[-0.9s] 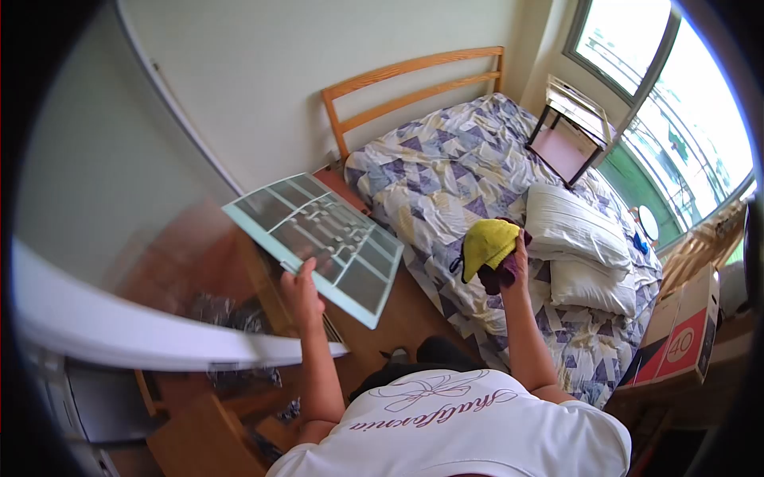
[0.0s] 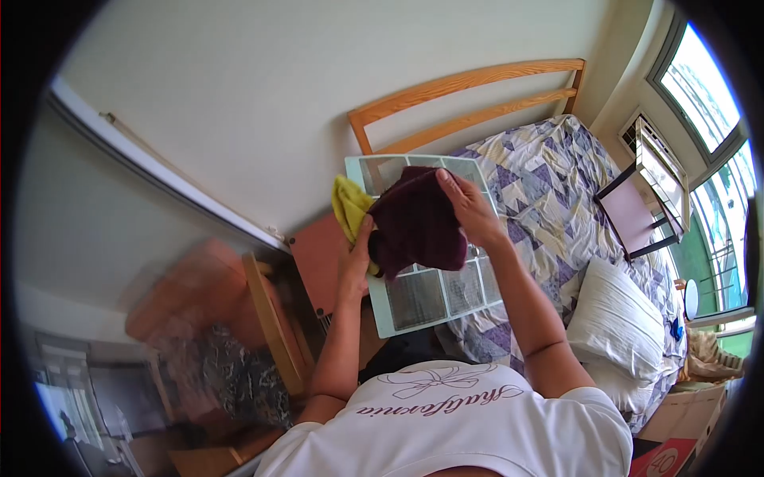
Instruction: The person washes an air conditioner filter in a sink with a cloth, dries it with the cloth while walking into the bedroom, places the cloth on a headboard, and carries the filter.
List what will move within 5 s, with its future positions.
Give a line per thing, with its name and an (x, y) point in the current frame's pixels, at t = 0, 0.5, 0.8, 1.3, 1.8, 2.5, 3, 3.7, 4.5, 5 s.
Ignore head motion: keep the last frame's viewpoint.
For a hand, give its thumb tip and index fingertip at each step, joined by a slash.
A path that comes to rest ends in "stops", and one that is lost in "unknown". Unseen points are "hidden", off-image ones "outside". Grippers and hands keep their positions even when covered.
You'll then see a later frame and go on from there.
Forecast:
air conditioner mesh filter: (427, 248) (340, 170) (334, 169) (378, 149) (394, 141) (432, 112) (464, 90) (470, 80) (486, 77) (513, 71)
yellow cloth: (351, 212) (311, 169) (312, 169) (372, 107) (432, 79) (430, 72) (432, 69) (483, 57) stops
maroon cloth: (418, 223) (437, 103) (404, 112) (409, 78) (450, 85) (444, 93) (442, 86) (490, 73) (487, 71) (491, 66)
left hand: (368, 216)/(375, 214) (311, 161)/(316, 167) (307, 162)/(305, 167) (347, 130)/(341, 143) (378, 136)/(368, 140) (418, 102)/(409, 103) (450, 82)/(446, 75) (463, 79)/(460, 73) (473, 77)/(474, 70) (498, 74)/(492, 57)
right hand: (444, 168)/(425, 174) (424, 63)/(428, 71) (388, 81)/(389, 83) (393, 64)/(400, 64) (438, 35)/(439, 42) (447, 84)/(443, 69) (450, 78)/(446, 67) (495, 67)/(494, 55) (498, 53)/(500, 50) (531, 82)/(527, 85)

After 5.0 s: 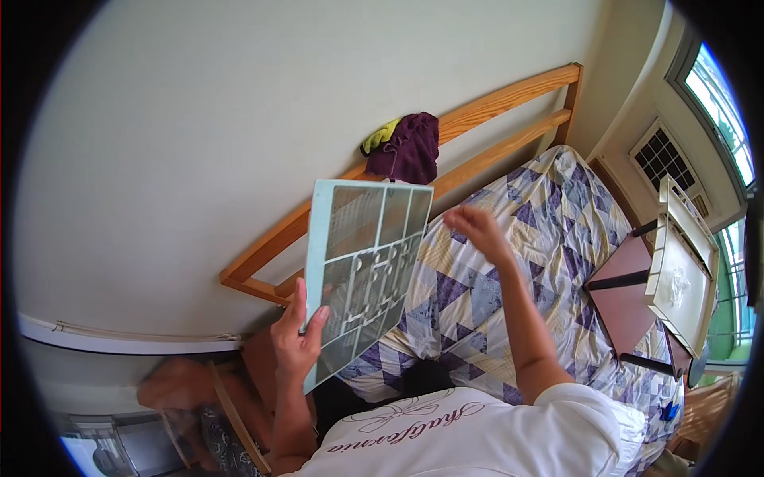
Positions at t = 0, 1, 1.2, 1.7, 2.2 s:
air conditioner mesh filter: (364, 274) (601, 142) (588, 116) (538, 114) (578, 153)
left hand: (321, 307)/(305, 275) (501, 103)/(501, 88) (496, 107)/(494, 89) (518, 118)/(518, 76) (576, 127)/(585, 119)
right hand: (450, 214)/(446, 214) (628, 193)/(632, 185) (620, 163)/(625, 158) (559, 152)/(563, 140) (709, 317)/(706, 332)

